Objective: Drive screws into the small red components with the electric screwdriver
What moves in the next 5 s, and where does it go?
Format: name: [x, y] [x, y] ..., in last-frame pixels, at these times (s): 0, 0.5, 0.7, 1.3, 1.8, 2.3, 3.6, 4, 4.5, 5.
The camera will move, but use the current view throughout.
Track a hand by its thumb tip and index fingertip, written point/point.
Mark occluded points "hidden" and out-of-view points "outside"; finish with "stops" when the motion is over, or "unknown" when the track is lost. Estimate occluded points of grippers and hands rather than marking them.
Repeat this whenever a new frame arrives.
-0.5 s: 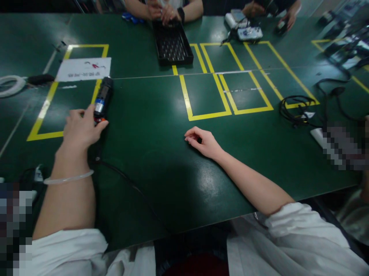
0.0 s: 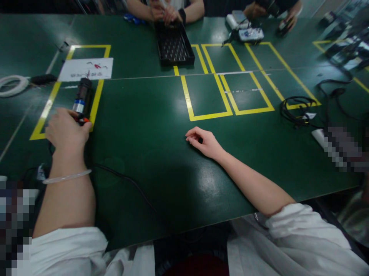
small red and orange component: [85, 120] [115, 109] [172, 133] [186, 142] [185, 140] [185, 141] [185, 143] [186, 139] stops
left hand: [94, 121]/[77, 116] [115, 110]/[115, 106] [171, 132]/[172, 127] [184, 139]/[184, 142] [187, 144]/[184, 142] [187, 145]/[183, 140] [186, 142]/[187, 134] [157, 127]/[156, 118] unknown
right hand: [189, 140]/[187, 138] [189, 140]/[187, 138] [187, 143]/[186, 138] [186, 147]/[187, 142] [186, 143]/[187, 140] [186, 146]/[186, 138] [186, 141]/[189, 140] [187, 142]/[188, 137] [188, 143]/[189, 138] [188, 140]/[189, 135]

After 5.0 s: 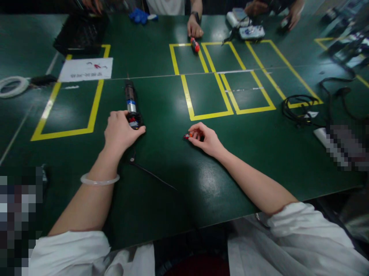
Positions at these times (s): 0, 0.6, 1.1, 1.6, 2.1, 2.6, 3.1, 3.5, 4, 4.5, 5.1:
black electric screwdriver with blue label: hidden [182, 118] [182, 118] [181, 119] [137, 103] [62, 108] [67, 108] stops
small red and orange component: [187, 136] [187, 138] [185, 139] [181, 140] [134, 123] [65, 124] [93, 113] [185, 142] [186, 141] stops
right hand: [189, 140]/[190, 134] [189, 141]/[190, 142] [188, 141]/[186, 141] [189, 141]/[188, 141] [189, 140]/[188, 139] [188, 141]/[187, 139] [188, 141]/[187, 141] [186, 147]/[184, 140] [187, 146]/[187, 140] [187, 141]/[188, 139] [187, 142]/[188, 139]

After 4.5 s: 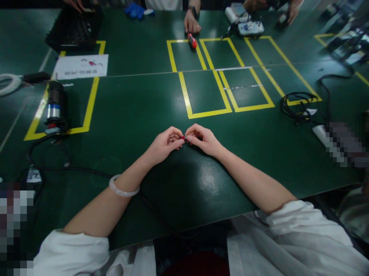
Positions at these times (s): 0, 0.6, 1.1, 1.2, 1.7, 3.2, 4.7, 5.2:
black electric screwdriver with blue label: [55, 106] [55, 106] [55, 106] [55, 106] [55, 106] [55, 106] hidden [149, 106]

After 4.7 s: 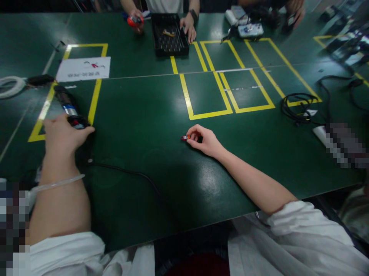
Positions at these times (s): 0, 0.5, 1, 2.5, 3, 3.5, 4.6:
black electric screwdriver with blue label: hidden [152, 108] [179, 119] [152, 108] [70, 107] [74, 109] [74, 109]
small red and orange component: [186, 138] [186, 136] [185, 139] [149, 130] [71, 125] hidden [185, 141]

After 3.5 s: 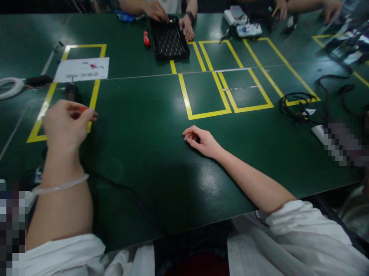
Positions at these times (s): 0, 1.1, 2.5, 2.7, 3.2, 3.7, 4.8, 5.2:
black electric screwdriver with blue label: [70, 97] [70, 97] [70, 97] [70, 97] [70, 97] [70, 97] [78, 106] [141, 106]

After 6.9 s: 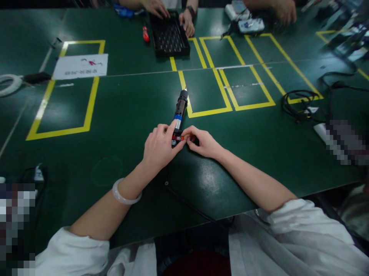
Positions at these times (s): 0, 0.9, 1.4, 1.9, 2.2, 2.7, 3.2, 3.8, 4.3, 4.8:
black electric screwdriver with blue label: [179, 117] [104, 112] [54, 109] stops
small red and orange component: [179, 138] hidden hidden [122, 110] [185, 136] stops

